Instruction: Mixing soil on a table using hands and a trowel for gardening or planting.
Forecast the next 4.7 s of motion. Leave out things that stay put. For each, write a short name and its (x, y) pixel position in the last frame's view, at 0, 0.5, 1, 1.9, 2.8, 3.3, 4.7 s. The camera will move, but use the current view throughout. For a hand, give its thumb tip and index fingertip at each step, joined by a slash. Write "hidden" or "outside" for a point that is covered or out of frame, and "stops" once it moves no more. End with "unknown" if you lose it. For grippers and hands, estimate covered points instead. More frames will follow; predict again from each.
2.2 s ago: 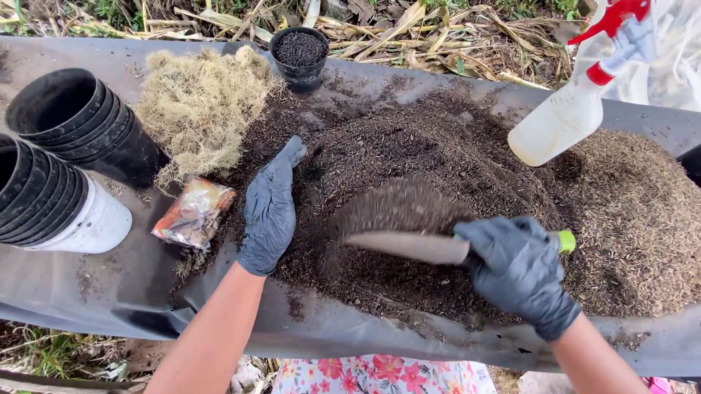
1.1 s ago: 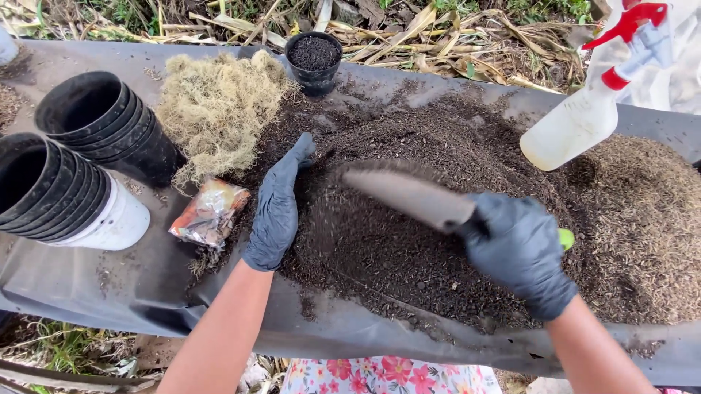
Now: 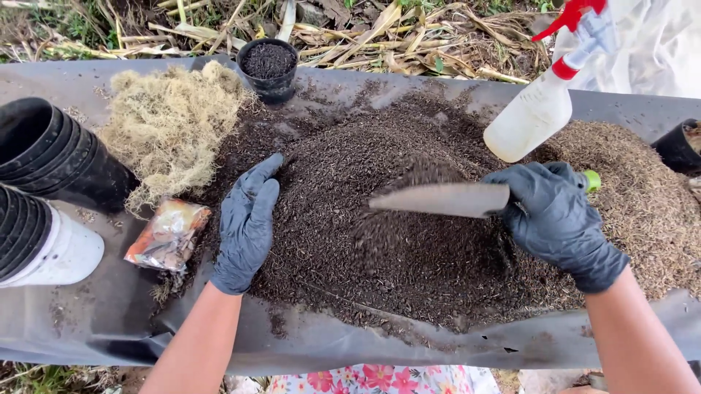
metal trowel with green handle: (487, 198) (603, 250) (546, 232) (410, 120) (518, 202) (457, 210) (470, 312)
left hand: (271, 183)/(277, 157) (280, 187)/(284, 164) (281, 184)/(286, 162) (272, 187)/(269, 144) (312, 207)/(307, 176) (280, 201)/(279, 162) (259, 186)/(270, 161)
right hand: (499, 203)/(488, 182) (585, 278)/(605, 241) (524, 260)/(532, 241) (413, 131)/(409, 119) (563, 227)/(530, 193) (477, 240)/(468, 221) (497, 327)/(473, 293)

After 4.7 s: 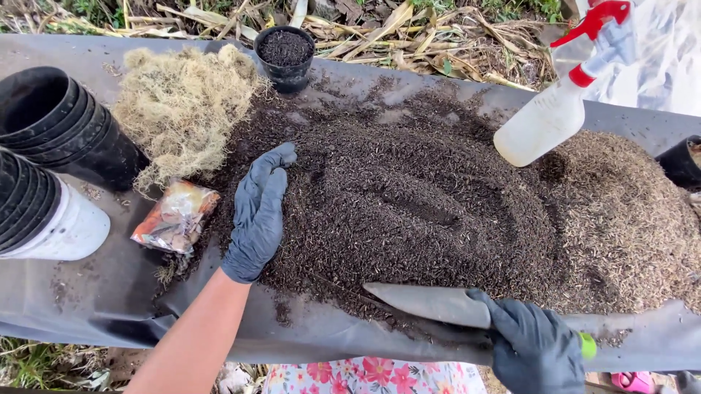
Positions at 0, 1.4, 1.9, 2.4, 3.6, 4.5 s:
metal trowel with green handle: (473, 311) (513, 196) (510, 158) (432, 111) (504, 167) (542, 203)
left hand: (278, 171)/(288, 147) (324, 191)/(324, 172) (388, 188)/(386, 140) (302, 125)/(294, 95) (337, 157)/(321, 133) (342, 196)/(364, 184)
right hand: (499, 327)/(478, 291) (506, 212)/(514, 190) (502, 176)/(509, 164) (436, 119)/(434, 107) (509, 181)/(501, 169) (587, 226)/(568, 201)

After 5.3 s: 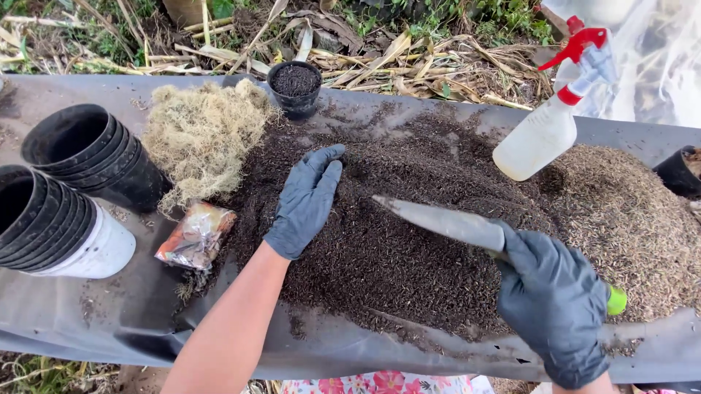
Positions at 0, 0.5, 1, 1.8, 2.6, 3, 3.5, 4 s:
metal trowel with green handle: (491, 236) (499, 265) (476, 328) (587, 258) (567, 246) stops
left hand: (338, 168)/(346, 148) (339, 170)/(338, 151) (340, 171)/(343, 153) (346, 292)/(268, 218) (291, 213)/(261, 181) (313, 167)/(320, 149) (460, 194)/(457, 158) (381, 214)/(402, 181)
right hand: (500, 259)/(498, 220) (498, 283)/(506, 258) (503, 356)/(482, 311) (574, 263)/(589, 271) (554, 254)/(573, 255) (552, 256)/(572, 251) stops

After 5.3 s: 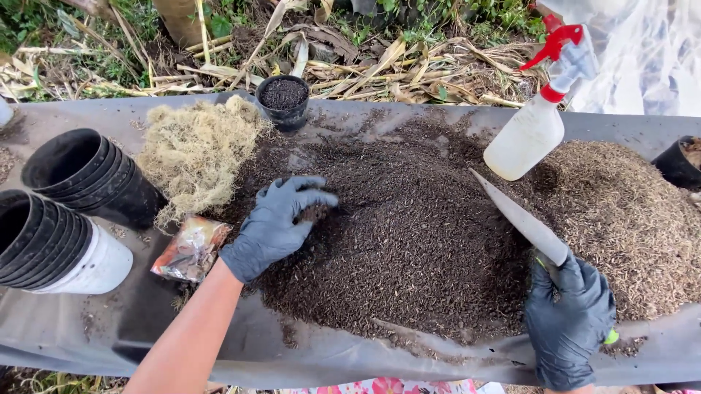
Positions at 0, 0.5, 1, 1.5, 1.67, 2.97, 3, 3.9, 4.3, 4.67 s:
metal trowel with green handle: (556, 252) (416, 248) (453, 337) (396, 322) (401, 285) (480, 235) (470, 234) (477, 143) (432, 145) (392, 146)
pile of dark soil mix: (405, 235) (393, 231) (397, 234) (405, 233) (396, 232) (384, 234) (386, 235) (400, 236) (390, 237) (387, 239)
left hand: (312, 220)/(335, 203) (306, 183)/(319, 161) (298, 189)/(319, 172) (297, 185)/(322, 174) (294, 188)/(319, 175) (372, 243)/(372, 177) (370, 241)/(368, 176) (329, 223)/(324, 159) (293, 178)/(260, 144) (275, 170)/(265, 146)
right hand: (540, 265)/(563, 261) (424, 266)/(427, 239) (465, 336)/(455, 311) (428, 338)/(400, 304) (422, 304)/(409, 271) (469, 250)/(489, 244) (458, 249)/(478, 245) (467, 155)/(479, 155) (426, 150)/(433, 148) (393, 159)/(389, 149)

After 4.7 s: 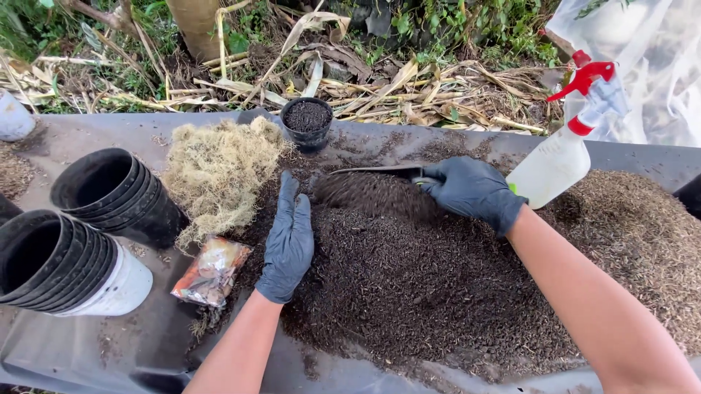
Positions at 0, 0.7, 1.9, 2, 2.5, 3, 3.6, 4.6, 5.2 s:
metal trowel with green handle: (418, 173) (499, 196) (496, 252) (496, 253) (497, 256) (498, 255) (502, 249) (544, 277) (517, 254)
left hand: (304, 195)/(293, 169) (332, 208)/(322, 178) (351, 235)/(354, 203) (350, 235)/(354, 203) (352, 236)/(354, 204) (355, 234)/(355, 204) (411, 297)/(397, 218) (392, 261)/(390, 219) (383, 257)/(389, 219)
right hand: (420, 186)/(414, 175) (497, 214)/(495, 197) (508, 273)/(502, 242) (510, 274)/(502, 243) (509, 273)/(504, 243) (510, 273)/(504, 245) (511, 273)/(514, 243) (557, 304)/(559, 267) (525, 273)/(534, 253)

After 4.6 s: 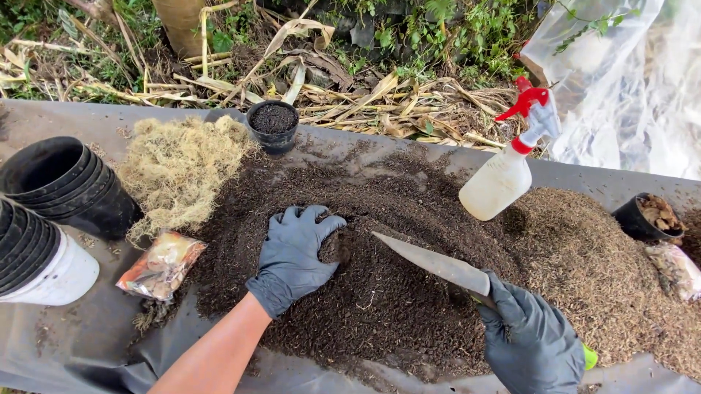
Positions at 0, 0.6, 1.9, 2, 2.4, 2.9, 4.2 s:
metal trowel with green handle: (479, 283) (456, 261) (498, 271) (469, 256) (450, 192) (414, 185) (469, 222)
pile of dark soil mix: (367, 268) (357, 274) (351, 265) (351, 264) (360, 265) (354, 268) (356, 272)
left hand: (342, 263)/(343, 222) (333, 259)/(341, 222) (322, 227)/(304, 185) (322, 226)/(304, 185) (318, 224)/(300, 186) (316, 222)/(297, 183) (307, 226)/(306, 199)
right hand: (490, 309)/(490, 274) (462, 279)/(470, 260) (488, 284)/(506, 289) (463, 275)/(478, 277) (445, 205)/(452, 201) (421, 209)/(420, 193) (466, 241)/(475, 223)

